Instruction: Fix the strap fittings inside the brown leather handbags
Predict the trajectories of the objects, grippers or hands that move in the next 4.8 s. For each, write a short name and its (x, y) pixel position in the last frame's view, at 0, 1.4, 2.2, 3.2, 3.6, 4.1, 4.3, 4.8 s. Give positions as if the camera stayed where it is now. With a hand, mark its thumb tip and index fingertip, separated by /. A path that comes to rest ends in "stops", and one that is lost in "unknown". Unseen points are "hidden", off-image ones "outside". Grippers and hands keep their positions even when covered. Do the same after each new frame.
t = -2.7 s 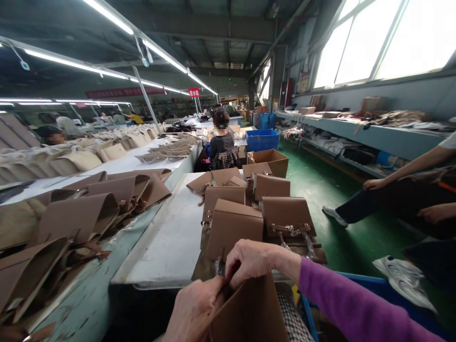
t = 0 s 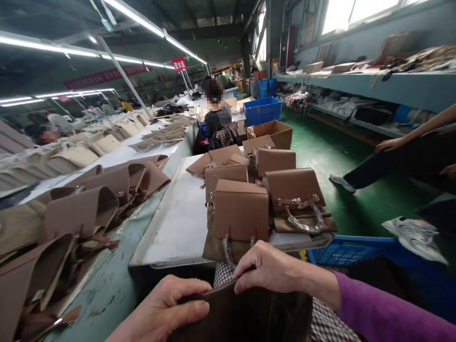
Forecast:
brown leather and olive fabric handbag: (246, 316) (243, 311) (255, 321) (255, 320) (254, 319) (254, 320) (253, 319) (252, 323)
left hand: (212, 306)/(215, 318) (225, 277)/(228, 285) (224, 292)/(231, 286) (226, 293)/(234, 292) (224, 289)/(226, 290) (227, 288)/(227, 291) (228, 288)/(224, 290) (228, 290)/(234, 282)
right hand: (236, 296)/(232, 290) (247, 285)/(244, 277) (240, 286)/(229, 279) (237, 278)/(229, 277) (239, 295)/(238, 278) (240, 284)/(241, 283) stops

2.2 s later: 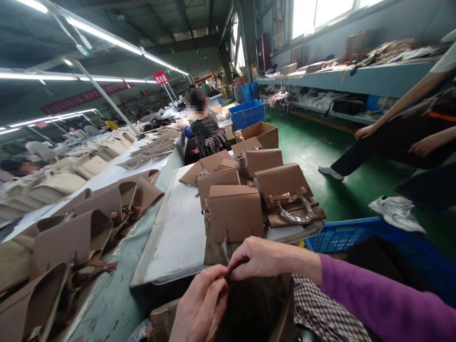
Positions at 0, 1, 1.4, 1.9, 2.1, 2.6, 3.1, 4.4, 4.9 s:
left hand: (223, 290)/(229, 284) (224, 290)/(232, 288) (223, 287)/(224, 288) (225, 286)/(225, 289) (226, 285)/(222, 289) (226, 288)/(232, 280) (230, 282)/(232, 288) unknown
right hand: (236, 282)/(227, 278) (233, 275)/(227, 277) (236, 290)/(234, 276) (237, 280)/(239, 279) (238, 279)/(237, 280) (237, 281)/(239, 281) (239, 284)/(242, 282) unknown

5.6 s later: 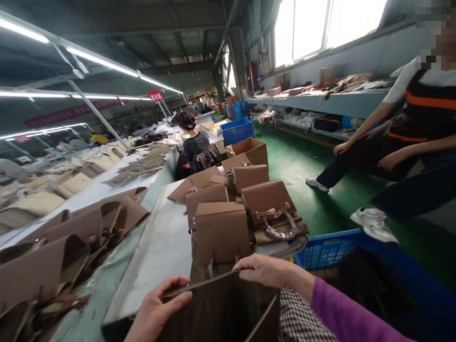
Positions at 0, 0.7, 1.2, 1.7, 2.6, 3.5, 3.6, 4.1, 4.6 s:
brown leather and olive fabric handbag: (224, 310) (222, 332) (227, 336) (227, 338) outside outside outside outside outside
left hand: (192, 291)/(190, 284) (191, 312)/(192, 306) (193, 306)/(194, 319) (190, 327)/(191, 301) (181, 329)/(187, 329) (176, 331)/(186, 324) (176, 328)/(186, 326) (174, 329)/(184, 336) outside
right hand: (243, 278)/(235, 281) (213, 309)/(218, 304) (216, 313)/(222, 311) (214, 316)/(215, 309) (210, 317)/(213, 309) (209, 324)/(215, 318) (209, 326)/(216, 319) (207, 327)/(216, 321) (206, 328)/(210, 321)

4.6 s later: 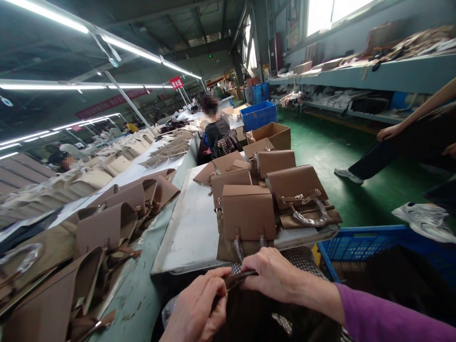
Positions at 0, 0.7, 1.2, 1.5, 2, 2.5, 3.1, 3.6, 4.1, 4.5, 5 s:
brown leather and olive fabric handbag: (253, 315) (255, 315) (251, 313) (252, 309) (251, 313) (255, 316) (243, 316) (250, 313) (251, 266) (326, 222) (355, 238)
left hand: (218, 295)/(225, 299) (224, 300)/(237, 292) (223, 287)/(222, 293) (225, 280)/(225, 290) (226, 283)/(216, 269) (232, 285)/(237, 286) (219, 294)/(222, 292) (223, 282)/(221, 297) (241, 238)/(236, 224) (342, 200)/(336, 202) (371, 224)/(373, 222)
right hand: (242, 286)/(244, 282) (245, 283)/(239, 282) (244, 281)/(246, 279) (245, 277)/(247, 273) (244, 279)/(247, 272) (240, 286)/(239, 270) (237, 283)/(239, 288) (237, 284)/(242, 291) (249, 242)/(249, 249) (338, 208)/(331, 217) (375, 230)/(362, 233)

